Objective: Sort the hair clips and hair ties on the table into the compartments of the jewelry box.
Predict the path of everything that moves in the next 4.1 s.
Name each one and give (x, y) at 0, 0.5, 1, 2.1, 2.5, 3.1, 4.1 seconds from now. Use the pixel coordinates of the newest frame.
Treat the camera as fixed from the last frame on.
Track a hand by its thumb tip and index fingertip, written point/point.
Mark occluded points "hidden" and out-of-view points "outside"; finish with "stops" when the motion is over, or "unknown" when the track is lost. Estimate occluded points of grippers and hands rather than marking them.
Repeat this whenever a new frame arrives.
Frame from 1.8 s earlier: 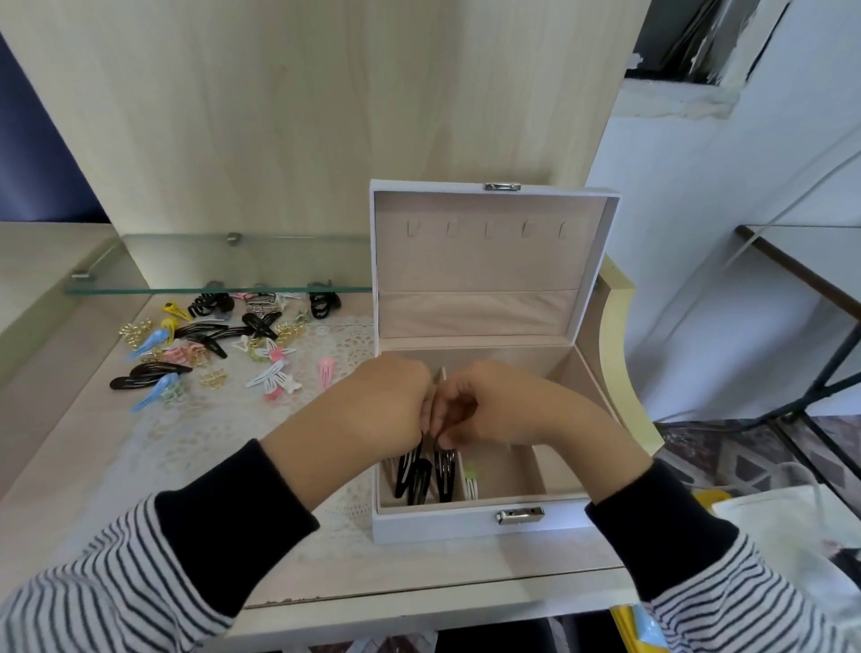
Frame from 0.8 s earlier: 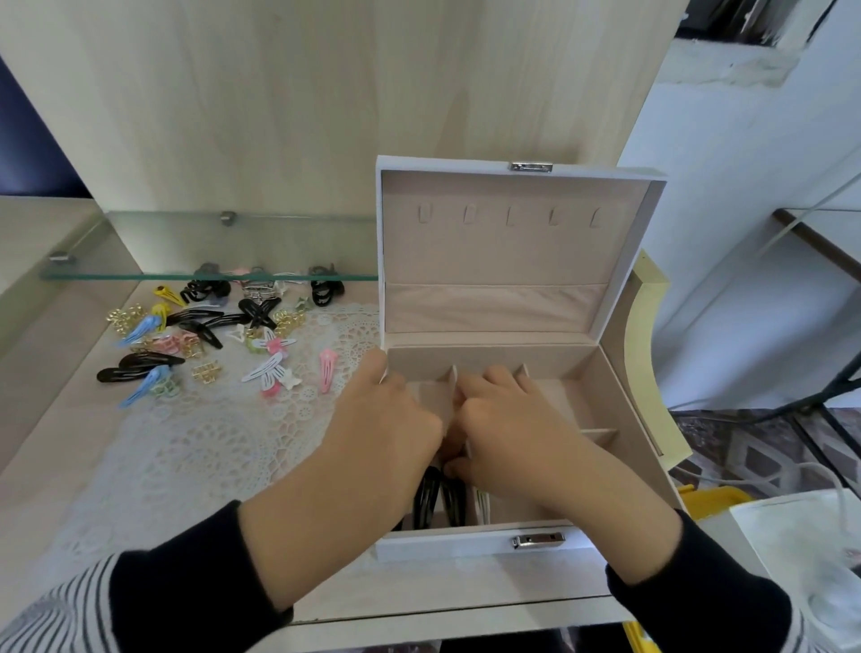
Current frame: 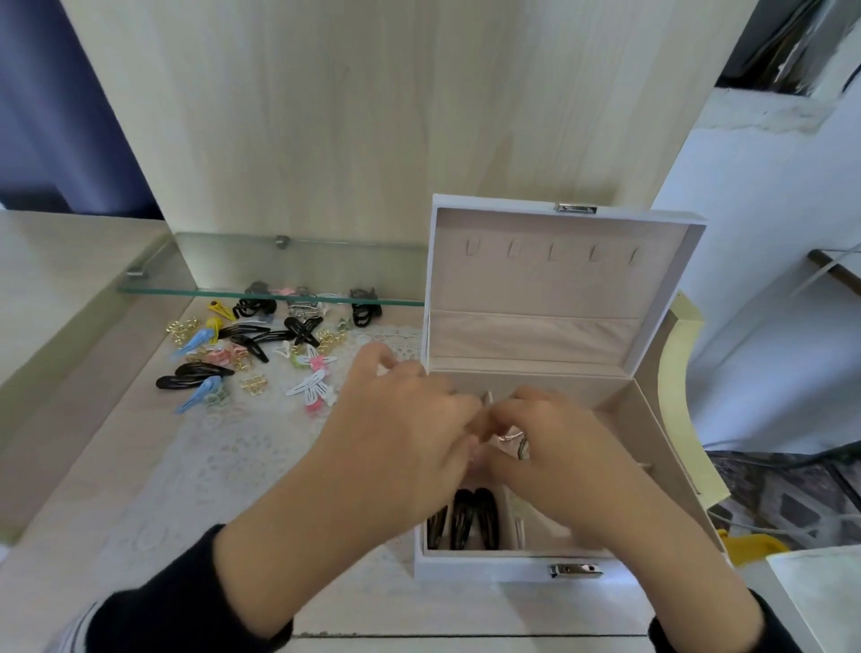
white snap clip with pale pink bow: (304, 385) (299, 384) (295, 382) (279, 379) (263, 357) (248, 351) (357, 331)
white snap clip with white bow: (321, 390) (321, 390) (321, 390) (305, 390) (313, 387) (312, 365) (406, 346)
left hand: (471, 434)/(459, 442) (289, 337)/(301, 327) (283, 384)/(301, 375) (276, 381)/(282, 380) (244, 371)/(260, 335) (256, 363)/(251, 327) (371, 335)/(367, 314)
right hand: (468, 439)/(466, 431) (335, 344)/(329, 320) (311, 409)/(325, 377) (324, 403)/(326, 393) (325, 400)/(328, 388) (323, 384)/(319, 370) (418, 344)/(412, 327)

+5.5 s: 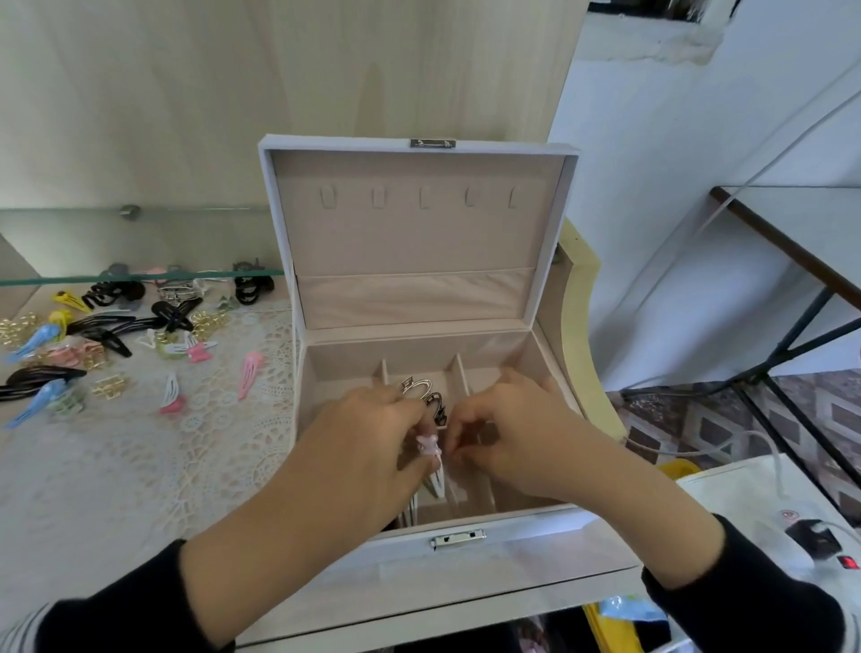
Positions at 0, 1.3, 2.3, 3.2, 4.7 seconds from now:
white snap clip with pale pink bow: (432, 458) (430, 498) stops
white snap clip with pink ornament: (171, 396) (171, 396) (171, 396) (171, 396) (243, 333)
small gold claw clip: (109, 388) (109, 388) (109, 388) hidden (168, 311)
left hand: (442, 457)/(436, 440) (452, 458)/(428, 433) (410, 433)/(441, 429) (72, 347)/(106, 325) (162, 289)/(194, 296)
right hand: (449, 441)/(439, 443) (479, 495)/(488, 474) (458, 447)/(430, 443) (137, 335)/(140, 325) (216, 332)/(191, 336)

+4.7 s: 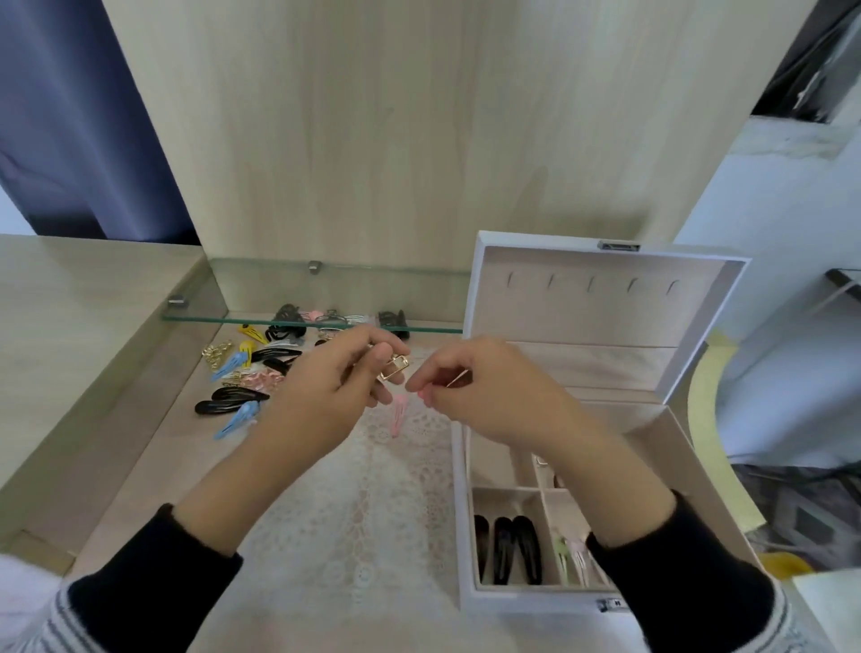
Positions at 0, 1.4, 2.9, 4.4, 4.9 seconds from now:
white snap clip with pink ornament: (439, 388) (618, 548) (612, 552) stops
small gold claw clip: (393, 366) (601, 430) (635, 481) (620, 481) (620, 481)
left hand: (382, 346)/(405, 353) (595, 424)/(607, 415) (639, 466)/(639, 469) (381, 402)/(381, 363) (277, 429)/(269, 388)
right hand: (422, 386)/(403, 387) (606, 517)/(596, 517) (689, 422)/(685, 420) (423, 388)/(426, 364) (340, 408)/(378, 363)

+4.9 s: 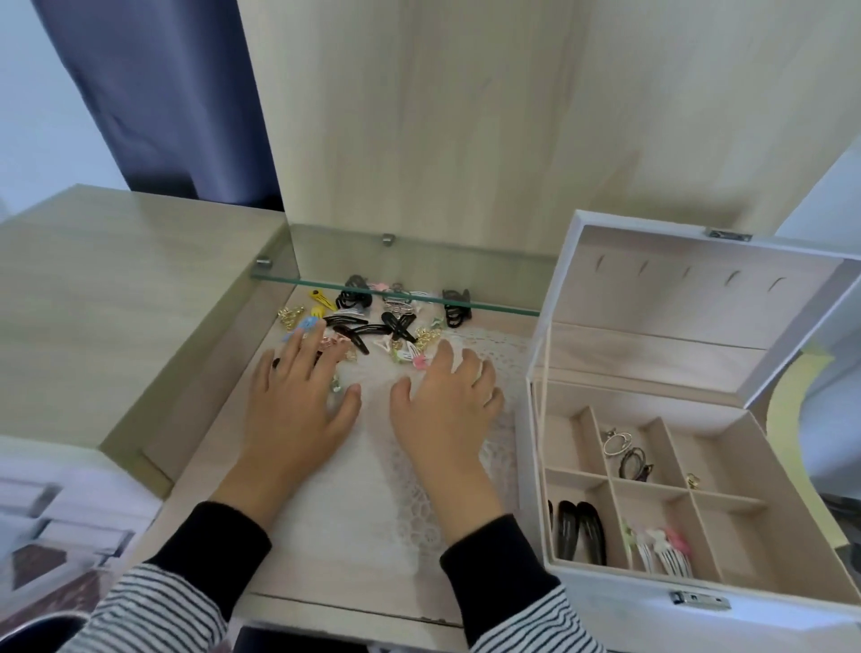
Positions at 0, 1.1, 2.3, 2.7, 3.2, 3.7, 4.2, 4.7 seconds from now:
pink snap hair clip: hidden (435, 386) (387, 386) (476, 346) (675, 410) (727, 480) (731, 543) (721, 560)
small green claw clip: (335, 384) (330, 380) hidden (425, 332) (625, 372) (668, 425) (704, 441) (700, 444)
left hand: (349, 390)/(341, 352) (336, 386)/(333, 374) (340, 371)/(342, 359) (436, 335)/(429, 326) (634, 382)/(650, 372) (674, 440)/(685, 420) (695, 437)/(700, 433) (701, 440)/(695, 442)
right hand: (410, 377)/(447, 338) (432, 392)/(432, 377) (386, 381)/(393, 376) (478, 337)/(469, 339) (664, 386)/(667, 389) (729, 459)/(725, 456) (722, 518)/(712, 517) (720, 533)/(712, 534)

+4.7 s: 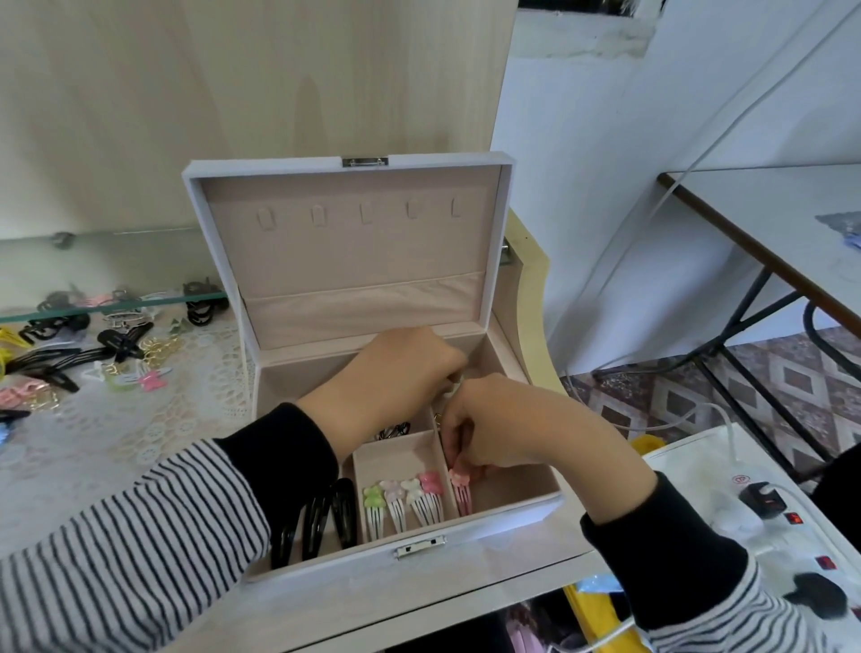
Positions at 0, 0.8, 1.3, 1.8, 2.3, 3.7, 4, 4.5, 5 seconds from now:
blue snap hair clip: outside outside outside outside outside outside outside (136, 429) (371, 390)
white snap clip with pink flower: (147, 381) (147, 381) (147, 381) hidden hidden (136, 382) (86, 376) (152, 319) (419, 352)
left hand: (451, 374)/(449, 378) (444, 373)/(461, 370) (347, 381)/(358, 348) (106, 400)/(105, 346) outside outside outside (51, 349)/(48, 342) (384, 356)/(381, 351)
right hand: (462, 464)/(448, 470) (471, 412)/(455, 419) (419, 364)/(434, 329) (181, 392)/(200, 336) (70, 426)/(82, 383) (147, 396)/(155, 394) (89, 377)/(105, 372) (172, 313)/(168, 311) (426, 343)/(419, 344)

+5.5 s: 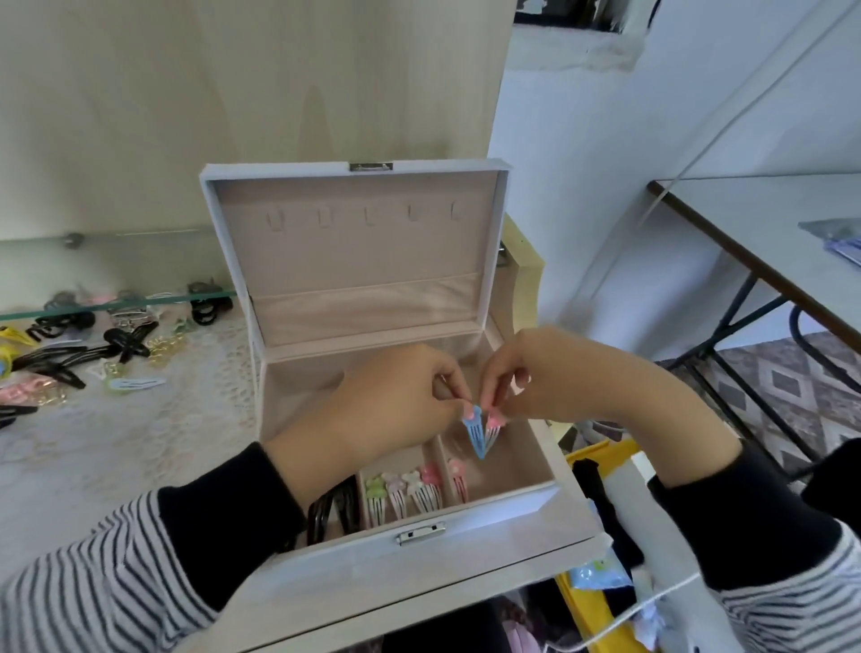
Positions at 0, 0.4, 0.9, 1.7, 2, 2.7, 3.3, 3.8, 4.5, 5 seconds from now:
blue snap hair clip: (475, 429) (476, 460) (474, 475) stops
white snap clip with pink flower: (494, 427) (497, 456) (489, 473) (487, 477) (488, 476) (489, 468) stops
white snap clip with yellow-green ornament: (133, 384) (133, 384) (133, 384) (133, 384) (133, 384) (133, 384) (133, 384) (133, 384) (135, 401) (146, 396)
left hand: (480, 408)/(472, 405) (476, 418)/(474, 389) (470, 428)/(461, 415) (460, 428)/(472, 426) (464, 432)/(473, 437) (371, 395)/(357, 345) (131, 397)/(123, 347) outside outside outside
right hand: (489, 412)/(476, 413) (489, 411)/(473, 393) (483, 418)/(463, 393) (492, 412)/(464, 386) (489, 418)/(467, 396) (423, 379)/(431, 341) (176, 395)/(187, 344) (75, 409)/(99, 377) (97, 414)/(130, 399) (118, 394)/(134, 395)

